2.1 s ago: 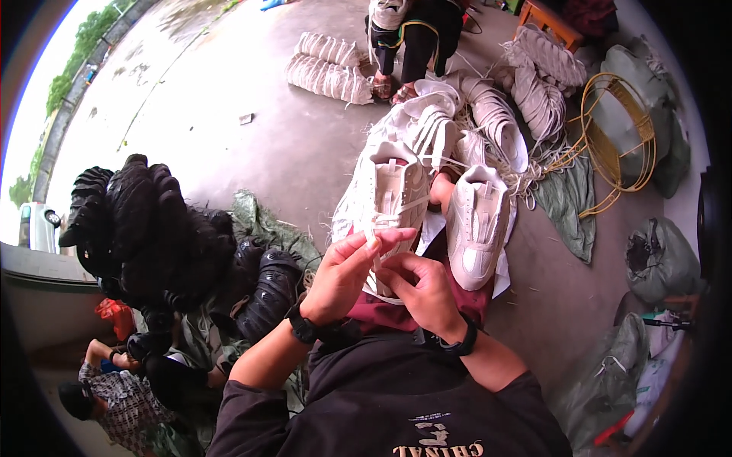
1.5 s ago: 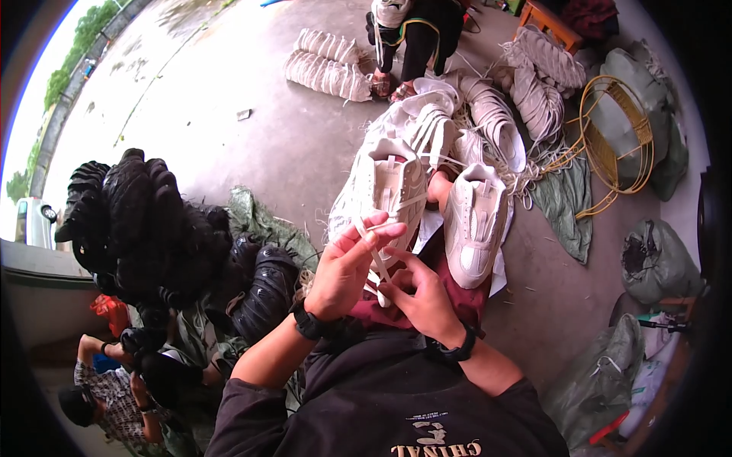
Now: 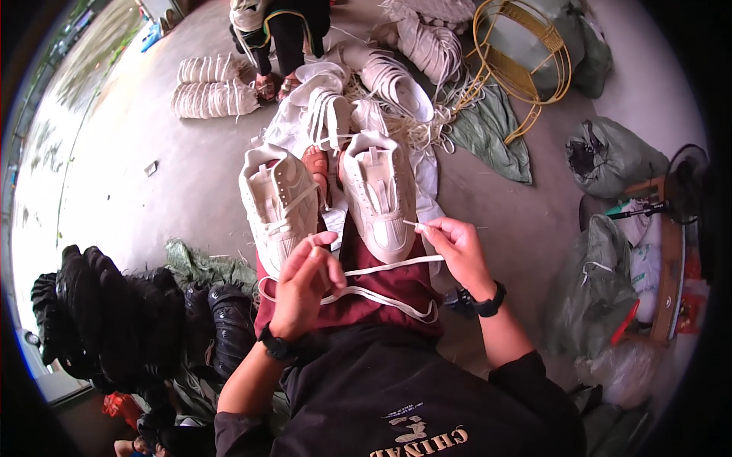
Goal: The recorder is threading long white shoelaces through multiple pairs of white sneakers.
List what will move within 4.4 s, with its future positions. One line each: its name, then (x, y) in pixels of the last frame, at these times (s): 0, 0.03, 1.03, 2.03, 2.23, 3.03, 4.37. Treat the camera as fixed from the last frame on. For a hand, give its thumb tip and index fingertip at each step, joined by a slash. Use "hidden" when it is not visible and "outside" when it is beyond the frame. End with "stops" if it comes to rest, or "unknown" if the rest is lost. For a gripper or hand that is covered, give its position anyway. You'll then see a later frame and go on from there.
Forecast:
long white shoelace: (377, 286) (380, 290) (406, 286) (401, 288) (402, 288) (400, 288) (316, 230)
white sneaker: (379, 194) (379, 194) (387, 186) (389, 188) (388, 188) (389, 189) (398, 196)
left hand: (319, 245)/(332, 232) (334, 243)/(346, 231) (402, 201)/(386, 216) (402, 208)/(395, 205) (398, 208)/(389, 205) (397, 211)/(387, 212) (114, 269)/(117, 269)
right hand: (427, 230)/(419, 232) (432, 226)/(424, 229) (422, 198)/(430, 202) (420, 203)/(435, 210) (420, 203)/(435, 211) (419, 205)/(439, 213) (445, 211)/(449, 219)

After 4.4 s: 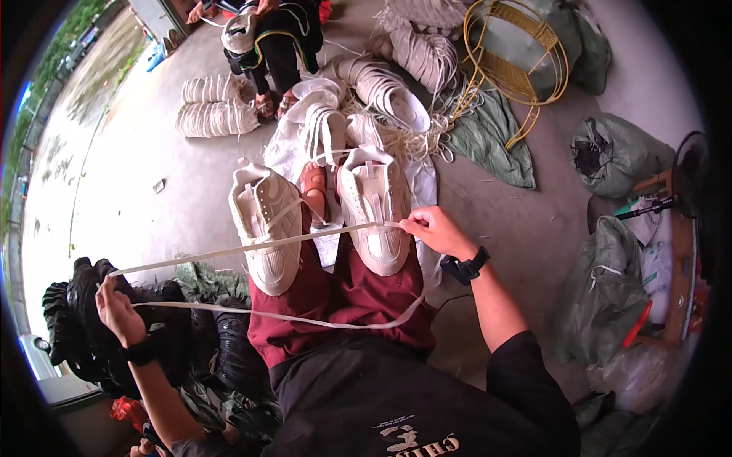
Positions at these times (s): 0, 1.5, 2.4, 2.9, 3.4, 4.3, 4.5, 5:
long white shoelace: (269, 244) (246, 266) (229, 271) (228, 271) (219, 276) (197, 310) (193, 310) (191, 313)
white sneaker: (374, 208) (374, 208) (371, 219) (373, 221) (371, 218) (377, 224) stops
left hand: (109, 276)/(111, 277) (74, 315)/(78, 310) (67, 318)/(72, 318) (71, 319)/(76, 319) (77, 324)/(79, 321) (65, 342)/(65, 340) stops
right hand: (404, 221)/(413, 230) (397, 218)/(403, 220) (365, 225)/(362, 221) (361, 228)/(358, 224) (346, 231)/(346, 228) (335, 270)/(335, 267) stops

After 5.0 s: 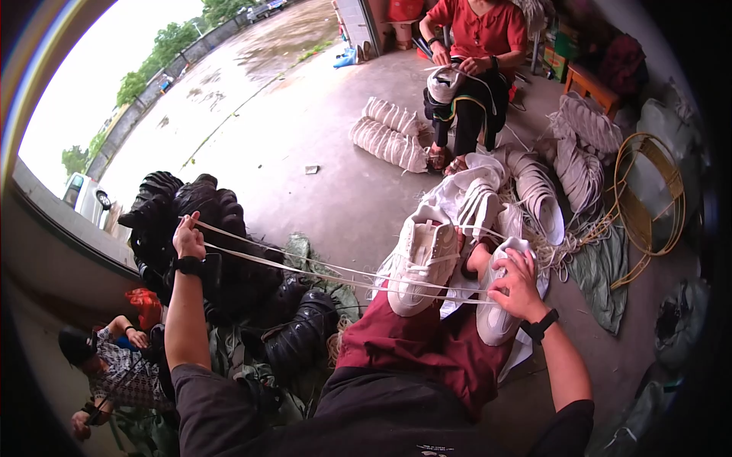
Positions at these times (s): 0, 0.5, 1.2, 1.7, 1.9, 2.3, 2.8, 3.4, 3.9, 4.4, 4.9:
long white shoelace: (341, 275) (334, 277) (328, 278) (377, 265) (392, 267) (430, 279) (476, 284) (527, 288) (570, 314) (601, 352) (607, 371)
white sneaker: (501, 292) (497, 294) (502, 296) (502, 277) (505, 277) (501, 285) stops
left hand: (190, 212)/(190, 211) (186, 216)/(187, 215) (192, 212)/(190, 211) (204, 214)/(207, 208) (208, 213)/(211, 211) (204, 224)/(210, 219) (207, 227)/(212, 223) (215, 218)/(218, 214) (269, 166)/(275, 166) (329, 124)/(336, 124) (355, 110)/(362, 112)
right hand: (495, 293)/(499, 292) (491, 293)/(495, 291) (488, 292)/(491, 292) (489, 297)/(496, 286) (496, 307)/(507, 300) (524, 311)/(531, 310) (564, 302)/(560, 296) (622, 329)/(620, 323) (658, 370)/(658, 364) unknown

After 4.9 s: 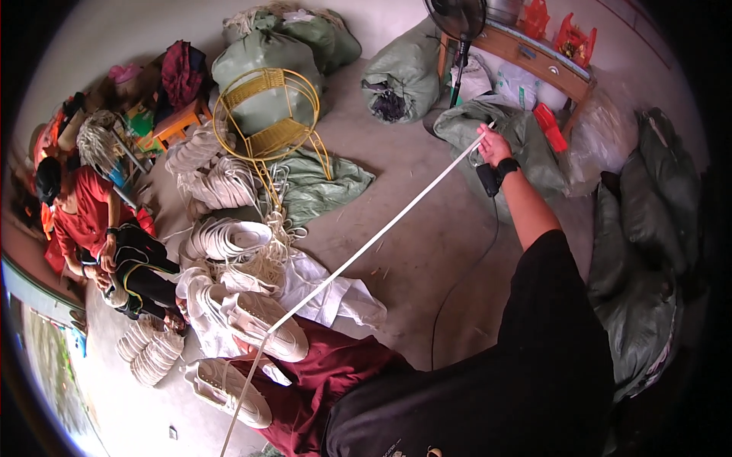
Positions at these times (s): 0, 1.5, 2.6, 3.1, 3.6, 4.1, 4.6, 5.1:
long white shoelace: (297, 307) (213, 426) (191, 402) (175, 412) (164, 369) stops
right hand: (488, 122)/(483, 121) (438, 161)/(424, 152) (397, 92)/(388, 85) (176, 287)/(177, 286) (170, 364)/(168, 361) (179, 371)/(172, 366) (177, 380)/(165, 374) (182, 382)/(177, 375)

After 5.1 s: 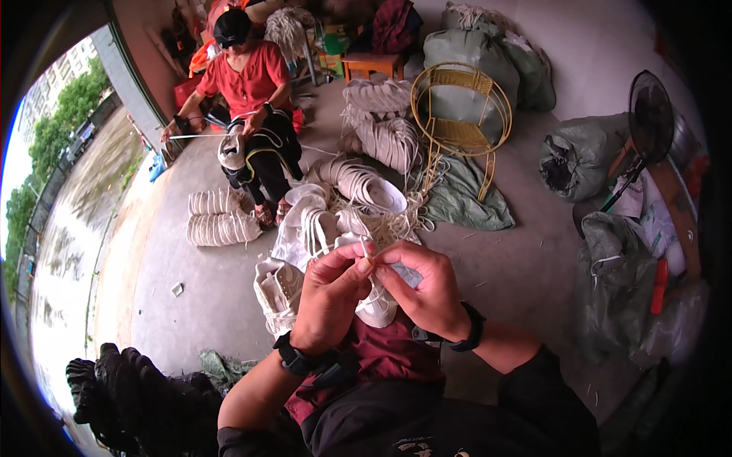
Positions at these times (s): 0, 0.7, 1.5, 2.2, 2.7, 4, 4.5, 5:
left hand: (367, 259)/(374, 248) (366, 260)/(377, 257) (371, 263)/(383, 258) (365, 264)/(375, 259) (367, 267)/(378, 256) (370, 263)/(382, 259) (374, 261)/(387, 259) (372, 248)/(384, 248)
right hand: (383, 271)/(380, 261) (380, 273)/(379, 261) (386, 277)/(376, 266) (381, 274)/(373, 271) (385, 275)/(380, 271) (391, 278)/(388, 271) (397, 280)/(390, 268) (399, 271)/(389, 267)

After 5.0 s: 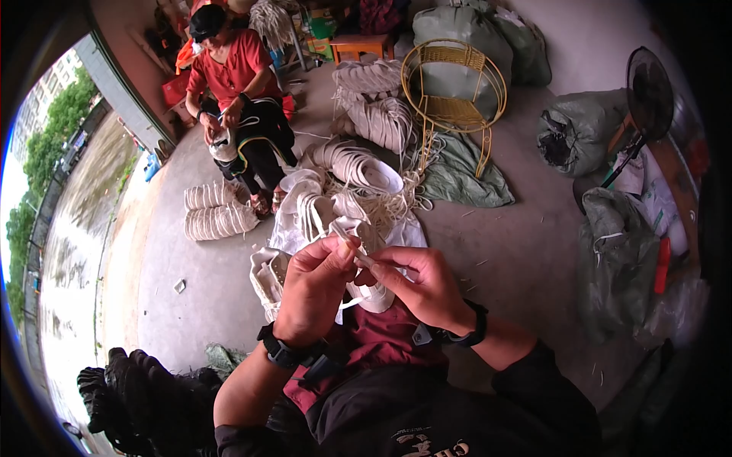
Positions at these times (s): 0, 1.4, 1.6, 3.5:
left hand: (346, 243)/(359, 242) (355, 252)/(367, 246) (355, 256)/(367, 253) unknown
right hand: (379, 267)/(369, 262) (373, 267)/(364, 260) (372, 270)/(363, 262) (370, 282)/(371, 257)

